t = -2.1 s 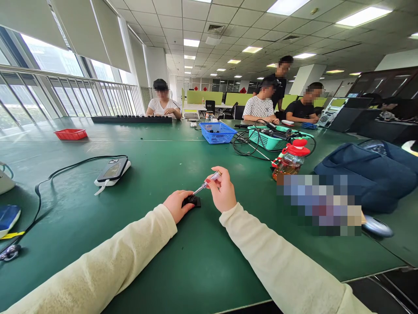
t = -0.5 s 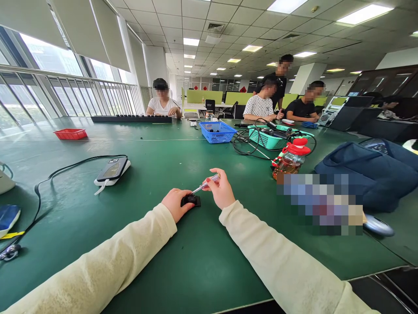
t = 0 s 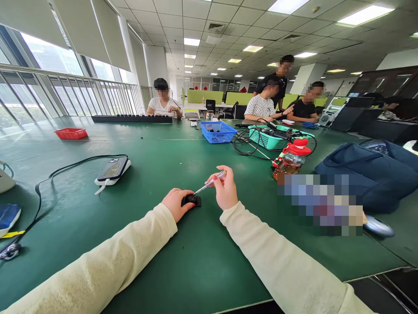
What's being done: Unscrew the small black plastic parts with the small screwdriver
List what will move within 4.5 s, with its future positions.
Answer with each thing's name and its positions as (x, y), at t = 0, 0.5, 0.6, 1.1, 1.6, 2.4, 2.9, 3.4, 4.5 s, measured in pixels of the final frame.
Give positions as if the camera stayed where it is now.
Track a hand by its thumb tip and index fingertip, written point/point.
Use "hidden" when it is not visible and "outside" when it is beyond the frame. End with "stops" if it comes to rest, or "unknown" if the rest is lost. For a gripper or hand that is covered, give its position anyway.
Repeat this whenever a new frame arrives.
small clear-handled screwdriver: (209, 183) (208, 183) (208, 183) (207, 184) (206, 184) (203, 186) (206, 184) (201, 187) (209, 185)
right hand: (214, 174)/(218, 170) (211, 176)/(213, 171) (211, 177)/(213, 171) (210, 179)/(211, 172) (209, 179)/(209, 172) (201, 184)/(204, 173) (208, 178)/(211, 170) (205, 183)/(201, 172) (214, 179)/(216, 170)

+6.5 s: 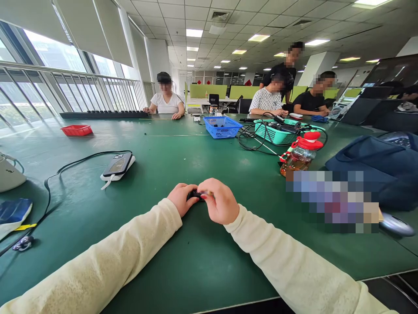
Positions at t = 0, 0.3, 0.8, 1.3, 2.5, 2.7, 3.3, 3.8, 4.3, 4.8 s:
small clear-handled screwdriver: (204, 193) (211, 180) (212, 178) (209, 177) (203, 169) (202, 169) (199, 171) (205, 169) (211, 171) (209, 170)
right hand: (205, 194)/(197, 194) (213, 176)/(214, 172) (215, 172)/(217, 168) (210, 172)/(211, 166) (202, 164)/(203, 160) (200, 164)/(202, 161) (195, 169)/(200, 165) (203, 162)/(208, 157) (212, 164)/(214, 158) (209, 163)/(211, 153)

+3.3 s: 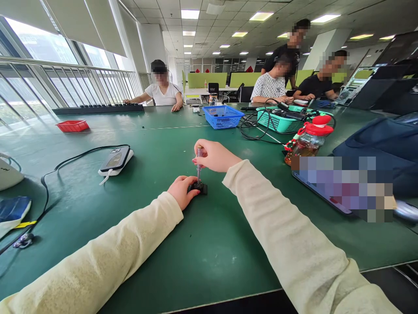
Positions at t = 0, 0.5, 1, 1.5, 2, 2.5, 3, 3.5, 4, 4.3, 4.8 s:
small clear-handled screwdriver: (199, 162) (205, 159) (212, 162) (210, 161) (212, 162) (213, 163) (212, 162) (214, 165) stops
right hand: (195, 160)/(199, 155) (202, 152)/(208, 146) (212, 154)/(215, 148) (209, 153)/(211, 143) (212, 151)/(215, 142) (214, 152)/(217, 146) (212, 153)/(215, 145) (214, 155)/(222, 151) (213, 156)/(219, 151) (213, 157)/(219, 153) (214, 158)/(219, 158)

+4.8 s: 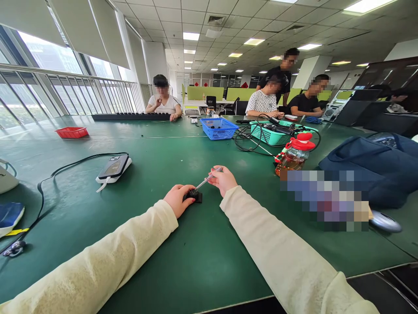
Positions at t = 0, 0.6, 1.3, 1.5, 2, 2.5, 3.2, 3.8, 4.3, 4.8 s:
right hand: (210, 169)/(215, 168) (212, 164)/(218, 161) (210, 163)/(216, 160) (212, 163)/(217, 159) (206, 165)/(216, 165) unknown

